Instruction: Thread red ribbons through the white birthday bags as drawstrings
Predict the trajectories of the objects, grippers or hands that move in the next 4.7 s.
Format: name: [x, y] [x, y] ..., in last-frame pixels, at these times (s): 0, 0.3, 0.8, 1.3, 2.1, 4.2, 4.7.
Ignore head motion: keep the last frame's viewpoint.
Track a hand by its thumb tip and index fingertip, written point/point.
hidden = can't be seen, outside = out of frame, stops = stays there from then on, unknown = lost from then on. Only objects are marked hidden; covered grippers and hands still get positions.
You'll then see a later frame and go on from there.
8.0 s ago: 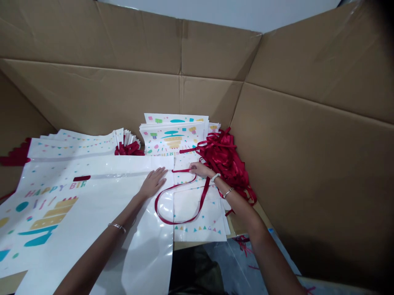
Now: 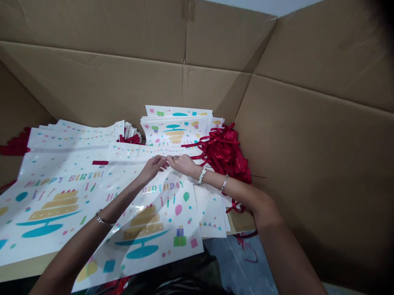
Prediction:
white birthday bag: [143, 215] [144, 213] [145, 212] [146, 210] [142, 210] [118, 211] [118, 212]
red drawstring ribbon: [166, 162] [168, 163] [173, 165] [172, 162] [182, 155] hidden hidden
left hand: [171, 157]/[167, 163] [172, 162]/[169, 165] [173, 162]/[170, 167] [171, 161]/[168, 163] [180, 164]/[179, 160] [174, 172]/[175, 164] [174, 172]/[175, 163]
right hand: [171, 161]/[169, 160] [170, 164]/[170, 161] [173, 167]/[174, 165] [173, 164]/[180, 165] [183, 156]/[185, 158] unknown

